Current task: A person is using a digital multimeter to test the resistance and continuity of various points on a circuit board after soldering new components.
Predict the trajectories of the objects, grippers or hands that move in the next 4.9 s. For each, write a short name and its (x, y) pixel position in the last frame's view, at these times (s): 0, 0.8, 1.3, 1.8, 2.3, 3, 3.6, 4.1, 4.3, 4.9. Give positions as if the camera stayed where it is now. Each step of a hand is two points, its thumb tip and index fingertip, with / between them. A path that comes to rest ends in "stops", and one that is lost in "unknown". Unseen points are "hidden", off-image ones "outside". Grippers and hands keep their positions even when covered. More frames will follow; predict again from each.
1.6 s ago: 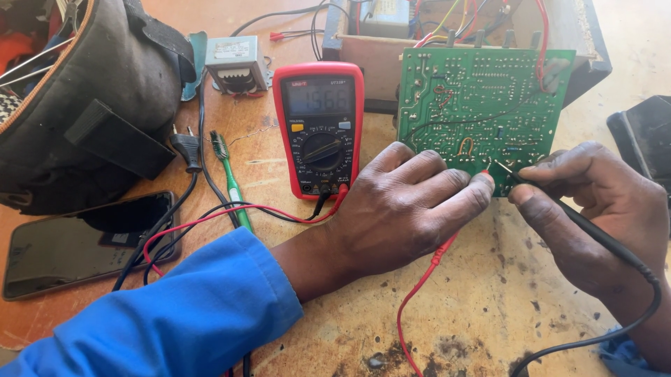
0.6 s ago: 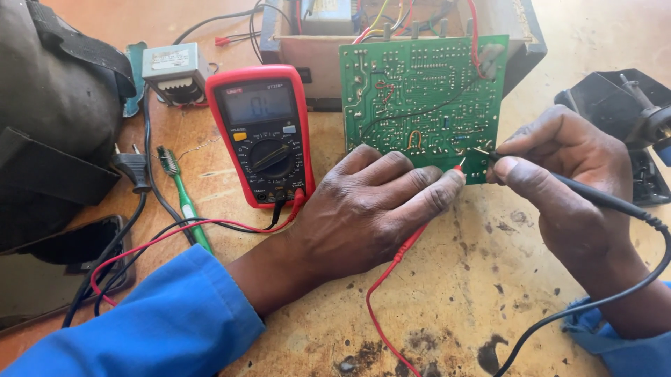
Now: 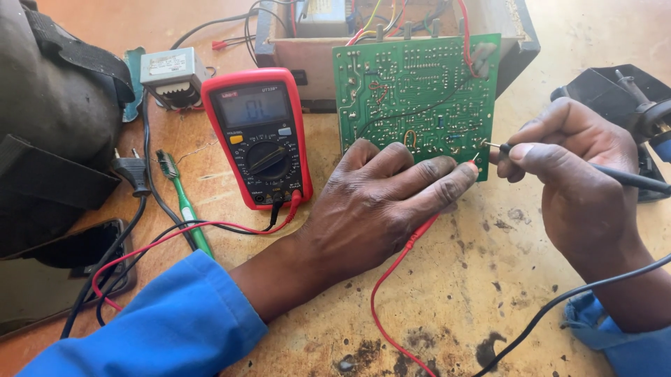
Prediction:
red multimeter probe: (430, 221) (433, 208) stops
black multimeter probe: (592, 171) (595, 171) (574, 169) (573, 169) stops

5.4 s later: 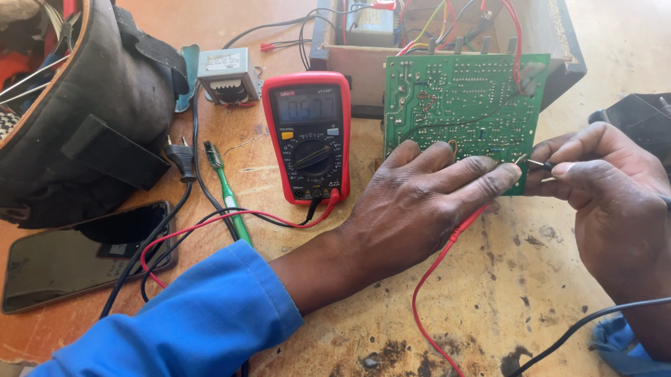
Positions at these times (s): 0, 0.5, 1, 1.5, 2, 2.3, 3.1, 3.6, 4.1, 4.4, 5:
red multimeter probe: (475, 216) (475, 215) (475, 216) (475, 215) (475, 215) (475, 215) (359, 172) (370, 175) (366, 181) (368, 181) (350, 176)
black multimeter probe: (613, 184) (613, 185) (614, 184) (614, 184) (614, 185) (613, 186) (642, 194) (552, 190) (494, 182) (487, 185) (536, 179)
left hand: (493, 202)/(513, 167) (494, 204)/(513, 167) (496, 202)/(514, 167) (492, 202)/(514, 167) (492, 202)/(513, 167) (493, 202)/(515, 166) (391, 164)/(401, 124) (397, 160)/(400, 128) (391, 167)/(395, 144) (392, 164)/(398, 142) (381, 168)/(380, 167)
right hand: (566, 172)/(561, 164) (565, 172)/(559, 165) (565, 172)/(560, 164) (566, 170)/(563, 162) (565, 171)/(563, 162) (566, 173)/(560, 162) (587, 150)/(603, 142) (518, 175)/(523, 149) (457, 164)/(462, 146) (454, 173)/(459, 147) (495, 190)/(480, 183)

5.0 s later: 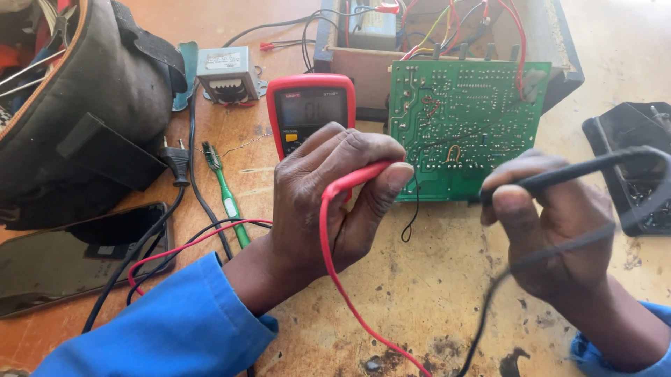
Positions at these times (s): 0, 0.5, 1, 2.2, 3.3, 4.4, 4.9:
red multimeter probe: (365, 175) (384, 220) (57, 39) (268, 148) stops
black multimeter probe: (545, 180) (416, 214) outside (259, 108) stops
green toothbrush: (226, 195) (226, 195) (226, 195) (262, 205) outside (554, 116) (549, 110)
left hand: (406, 167)/(401, 166) (437, 224)/(421, 224) outside (183, 152)/(220, 125) (362, 215)/(355, 178) outside/(327, 7) (545, 149)/(520, 134)
right hand: (509, 190)/(490, 183) (425, 270)/(421, 273) (403, 244)/(394, 203) (248, 197)/(262, 194) outside (565, 105)/(578, 83) (538, 126)/(575, 102)

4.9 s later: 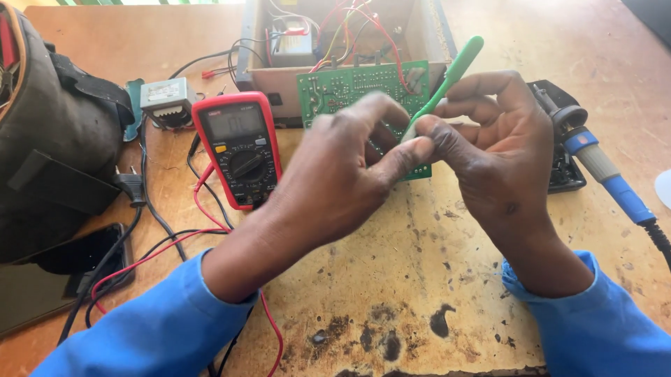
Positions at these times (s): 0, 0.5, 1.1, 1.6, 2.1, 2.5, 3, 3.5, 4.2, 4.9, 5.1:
green toothbrush: (428, 109) (405, 214) (309, 189) (272, 193) (261, 182) (257, 189) (266, 193) (270, 191) (272, 189) (262, 192) (268, 195)
blue and gray soldering iron: (589, 155) (589, 155) (585, 156) (631, 111) (540, 170) (454, 189) (449, 184) (446, 184) (426, 194) (418, 197) (420, 196)
left hand: (423, 143)/(410, 132) (399, 226)/(393, 230) (320, 199)/(315, 213) (299, 196)/(301, 212) (281, 193)/(290, 187) (284, 208)/(288, 201) (287, 205)/(289, 209) (291, 203)/(291, 196) (290, 200)/(292, 189) (282, 200)/(286, 196) (286, 202)/(286, 203)
right hand: (423, 124)/(451, 99) (524, 144)/(507, 130) (607, 169)/(595, 152) (651, 99)/(617, 115) (550, 167)/(556, 139) (472, 200)/(462, 170) (461, 204)/(451, 170) (460, 207)/(448, 169) (439, 221)/(421, 186) (433, 226)/(414, 195) (433, 225)/(417, 192)

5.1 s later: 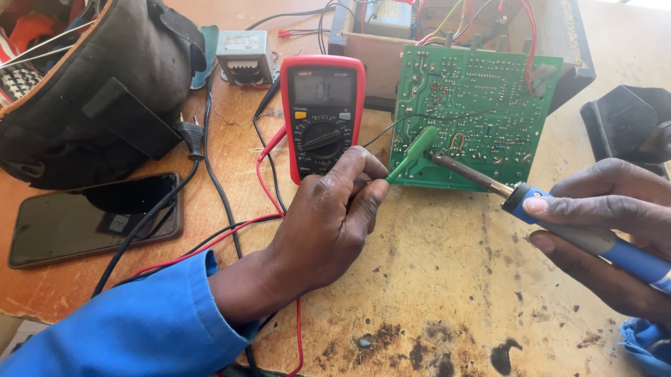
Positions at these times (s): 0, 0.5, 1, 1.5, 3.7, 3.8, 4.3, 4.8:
green toothbrush: (393, 175) (390, 194) (379, 213) (364, 174) hidden hidden (393, 157) (397, 157)
left hand: (381, 185)/(380, 186) (375, 204)/(371, 215) (368, 220)/(361, 233) (353, 183)/(353, 186) outside outside/(363, 22) (389, 165)/(385, 192) (386, 163)/(405, 152)
right hand: (538, 243)/(531, 204) (550, 234)/(548, 201) (562, 234)/(557, 198) (535, 244)/(530, 202) (528, 234)/(524, 193) (528, 234)/(521, 192) (529, 230)/(521, 186) (529, 232)/(527, 191)

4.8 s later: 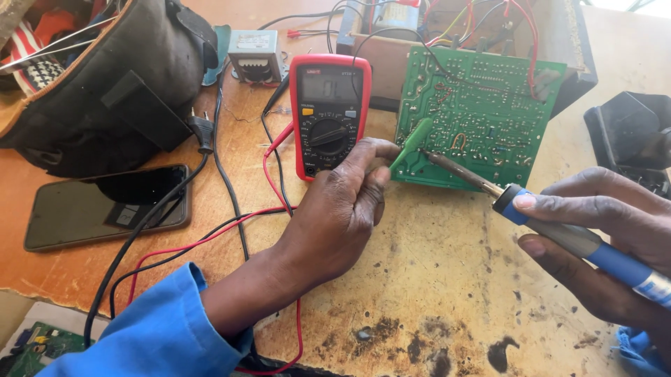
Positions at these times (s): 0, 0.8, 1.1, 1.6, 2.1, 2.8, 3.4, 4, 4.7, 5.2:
green toothbrush: (394, 165) (397, 173) (383, 206) (371, 202) (381, 171) (384, 171) (388, 175) (379, 205) (444, 49) (444, 29)
blue and gray soldering iron: (532, 213) (527, 215) (541, 210) (538, 211) (521, 207) (516, 213) (520, 215) (527, 225) (549, 231) (564, 223)
green circuit board: (476, 119) (476, 119) (476, 119) (476, 119) (476, 119) (476, 119) (476, 119) (476, 119) (494, 132) (489, 120)
left hand: (384, 171)/(403, 161) (387, 179)/(378, 198) (371, 212)/(364, 228) (363, 211)/(357, 222) (371, 180)/(370, 191) (371, 179)/(372, 192) (378, 184)/(374, 193) (366, 214)/(361, 224) (453, 144)/(430, 49) (462, 85)/(415, 66)
right hand: (524, 245)/(523, 203) (517, 245)/(508, 203) (531, 239)/(528, 197) (532, 242)/(533, 203) (519, 240)/(521, 197) (508, 243)/(501, 206) (510, 249)/(495, 209) (508, 248)/(506, 222) (536, 251)/(528, 217) (547, 243)/(549, 207)

